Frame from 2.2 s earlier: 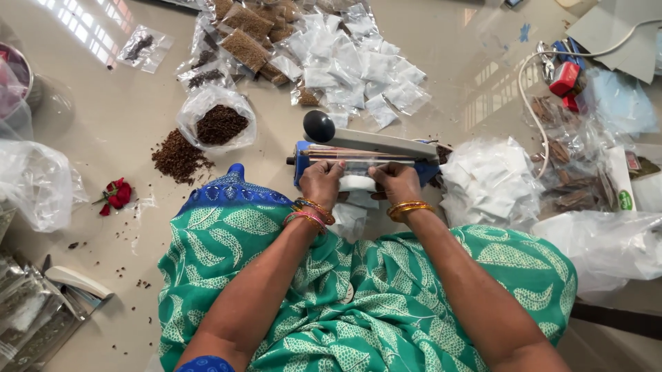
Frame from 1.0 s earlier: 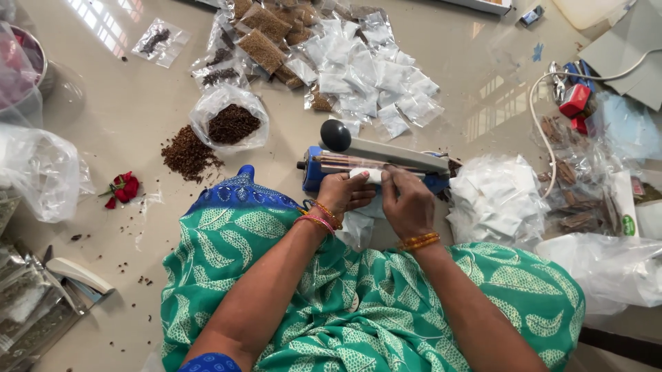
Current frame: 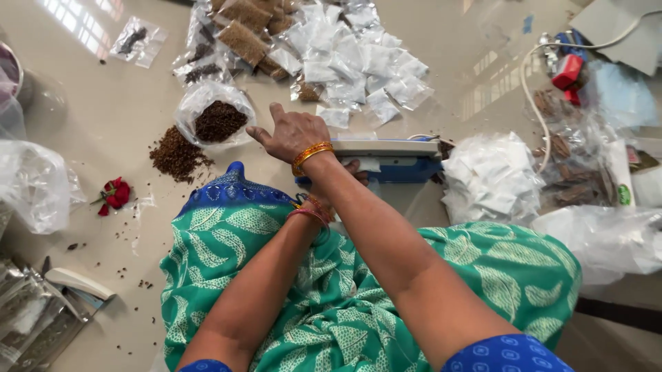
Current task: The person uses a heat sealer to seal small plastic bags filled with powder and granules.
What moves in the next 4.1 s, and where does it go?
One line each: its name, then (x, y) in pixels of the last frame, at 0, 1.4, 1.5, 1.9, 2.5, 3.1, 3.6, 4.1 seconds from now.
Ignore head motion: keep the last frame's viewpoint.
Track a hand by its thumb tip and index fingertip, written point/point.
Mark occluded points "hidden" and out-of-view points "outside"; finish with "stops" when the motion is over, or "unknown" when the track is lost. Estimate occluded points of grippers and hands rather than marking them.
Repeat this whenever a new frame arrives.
small clear bag of white powder: (368, 165) (361, 161) (370, 160) (401, 155) hidden hidden hidden hidden
small clear bag of white powder: (363, 196) (363, 196) (363, 196) (363, 196) (363, 196) (364, 198) (365, 190) (373, 182)
left hand: (355, 166)/(356, 164) (356, 161)/(362, 167) (364, 165)/(368, 168) (339, 178)/(333, 184) (327, 182)/(328, 176) (348, 190)/(346, 173) (343, 179)/(344, 170) (354, 158)/(354, 154)
right hand: (248, 131)/(277, 115) (383, 158)/(388, 161) (393, 153)/(395, 168) (407, 151)/(412, 154) (379, 196)/(386, 180) (386, 181)/(384, 173) (382, 181)/(380, 171) (381, 165)/(380, 165)

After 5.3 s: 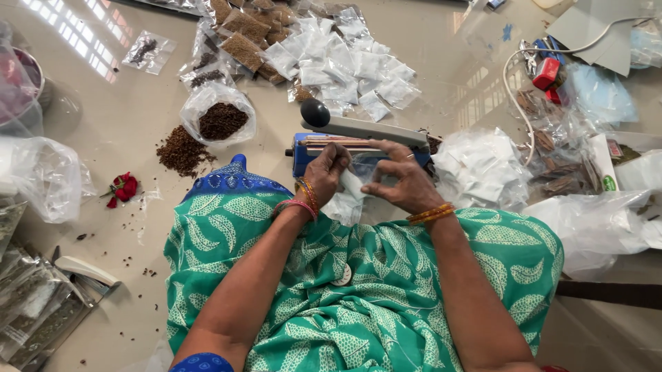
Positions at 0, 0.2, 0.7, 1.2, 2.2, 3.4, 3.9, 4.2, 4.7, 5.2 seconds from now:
blue heat sealer with grey lever: (361, 145) (361, 145) (361, 145) (361, 145) (361, 145) (361, 145) (364, 161) (365, 157) (360, 160) (356, 150)
small clear bag of white powder: (355, 180) (358, 178) (369, 176) (356, 166) (355, 164) (345, 153) (357, 161) (359, 155) (353, 166) (332, 162)
left hand: (346, 160)/(346, 160) (348, 159)/(349, 153) (356, 163)/(363, 166) (342, 149)/(350, 154) (347, 154)/(351, 160) (348, 160)/(350, 169) (349, 162)/(350, 162) stops
right hand: (363, 195)/(374, 184) (368, 181)/(380, 179) (383, 159)/(381, 145) (363, 178)/(363, 175) (369, 155)/(368, 156) (379, 153)/(382, 159) (250, 133)/(259, 97) (254, 131)/(276, 118) (260, 127)/(280, 102) (366, 162)/(366, 156)

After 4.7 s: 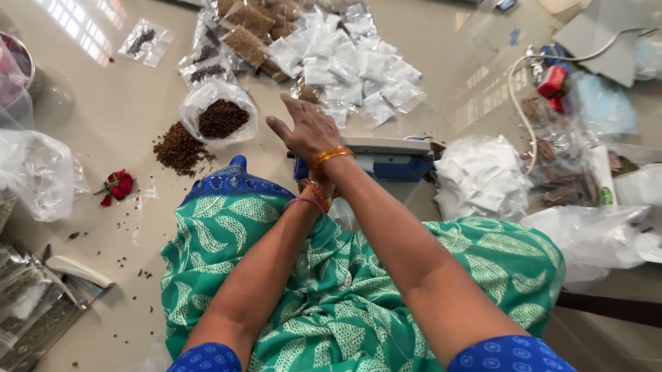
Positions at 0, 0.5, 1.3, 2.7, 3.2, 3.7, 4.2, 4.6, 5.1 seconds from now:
small clear bag of white powder: (364, 164) (355, 158) (346, 161) hidden hidden hidden hidden hidden hidden
small clear bag of white powder: (363, 189) (363, 189) (363, 189) (363, 189) (364, 185) (359, 173) (356, 169) stops
left hand: (345, 158)/(349, 157) (345, 146)/(351, 156) (318, 141)/(346, 165) (346, 184)/(355, 181) (340, 188)/(355, 179) (349, 163)/(348, 162) (340, 151)/(338, 155) (343, 149)/(347, 154) (338, 147)/(336, 156)
right hand: (270, 122)/(289, 98) (372, 160)/(372, 155) (348, 166)/(357, 151) (381, 172)/(379, 167) (381, 175)/(380, 170) (380, 171)/(378, 169) (369, 158)/(369, 160) (359, 162)/(358, 161) (362, 157)/(366, 163)

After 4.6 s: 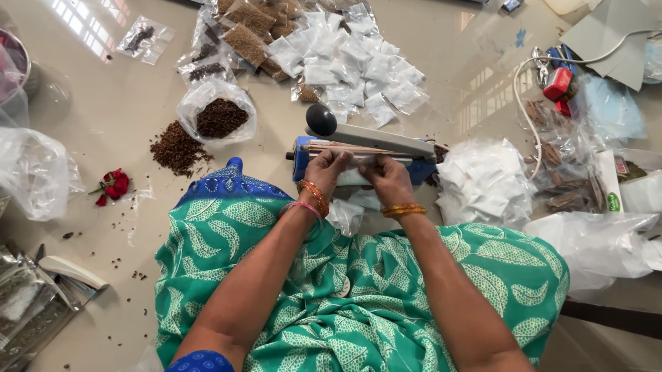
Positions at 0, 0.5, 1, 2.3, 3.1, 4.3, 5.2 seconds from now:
blue heat sealer with grey lever: (365, 148) (365, 148) (365, 148) (367, 166) stops
small clear bag of white powder: (354, 173) (355, 173) (360, 171) (366, 170) (352, 170) (377, 173) hidden
small clear bag of white powder: (365, 199) (365, 199) (365, 199) (365, 199) (365, 199) (365, 199) (377, 210)
left hand: (345, 153)/(350, 158) (340, 151)/(338, 160) (352, 162)/(353, 173) (337, 164)/(340, 159) (339, 153)/(348, 169) (365, 171)/(368, 169) (361, 221)/(364, 213)
right hand: (361, 167)/(361, 166) (365, 162)/(369, 167) (372, 156)/(376, 164) (257, 126)/(282, 121) (350, 180)/(361, 161) (395, 163)/(386, 171) (393, 203)/(394, 190)

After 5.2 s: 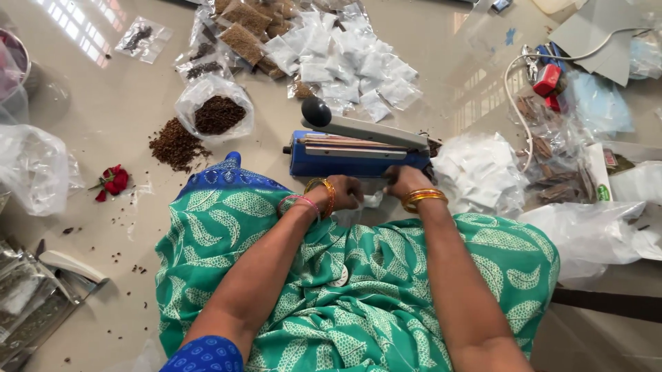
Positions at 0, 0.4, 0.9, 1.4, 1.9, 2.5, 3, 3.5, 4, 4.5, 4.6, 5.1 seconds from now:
small clear bag of white powder: (371, 197) (364, 197) (366, 202) (362, 170) (358, 170) (368, 164) (367, 161) (366, 160) (363, 162) (362, 162) (360, 163) (352, 166)
left hand: (356, 206)/(359, 198) (350, 190)/(363, 183) (351, 199)/(359, 197) (353, 162)/(353, 158) (345, 150)/(346, 150) (360, 169)/(358, 153) (362, 171)/(359, 157) (360, 169)/(356, 166) (349, 154)/(354, 153) (351, 153)/(354, 151) (350, 153)/(352, 150) (343, 149)/(344, 157)
right hand: (386, 189)/(388, 177) (379, 194)/(378, 188) (379, 205)/(372, 195) (384, 148)/(374, 164) (373, 165)/(371, 163) (378, 155)/(374, 156) (380, 152)/(379, 153) (378, 152)/(379, 157) (376, 156)/(375, 154) (373, 154)/(372, 154) (371, 154)/(371, 154) (361, 157)/(367, 165)

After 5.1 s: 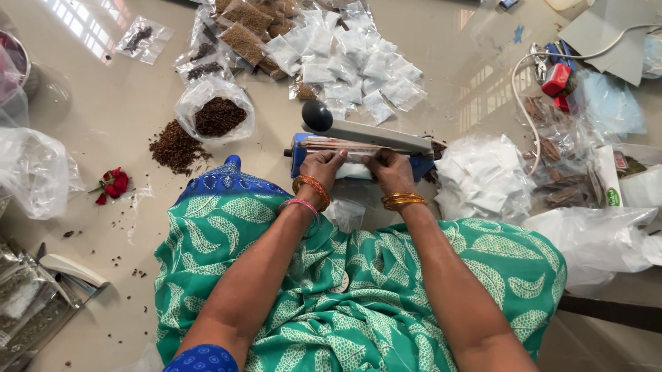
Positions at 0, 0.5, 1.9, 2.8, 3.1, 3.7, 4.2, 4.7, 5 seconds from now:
blue heat sealer with grey lever: (363, 145) (363, 145) (363, 145) (365, 165) (369, 161) (359, 160) (361, 152) stops
small clear bag of white powder: (355, 167) (355, 167) (354, 167) (370, 172) (371, 170) (360, 163) (350, 163) (338, 162) (344, 163)
left hand: (345, 150)/(346, 158) (344, 149)/(346, 158) (340, 151)/(342, 167) (353, 176)/(358, 179) (341, 167)/(353, 164) (337, 175)/(340, 176) (345, 150)/(351, 160) (321, 141)/(340, 163) (318, 142)/(339, 164)
right hand: (363, 158)/(369, 166) (363, 158)/(367, 163) (368, 154)/(367, 162) (255, 125)/(269, 95) (258, 133)/(282, 124) (257, 124)/(280, 104) (359, 165)/(361, 150) (331, 181)/(334, 149) (343, 170)/(358, 155)

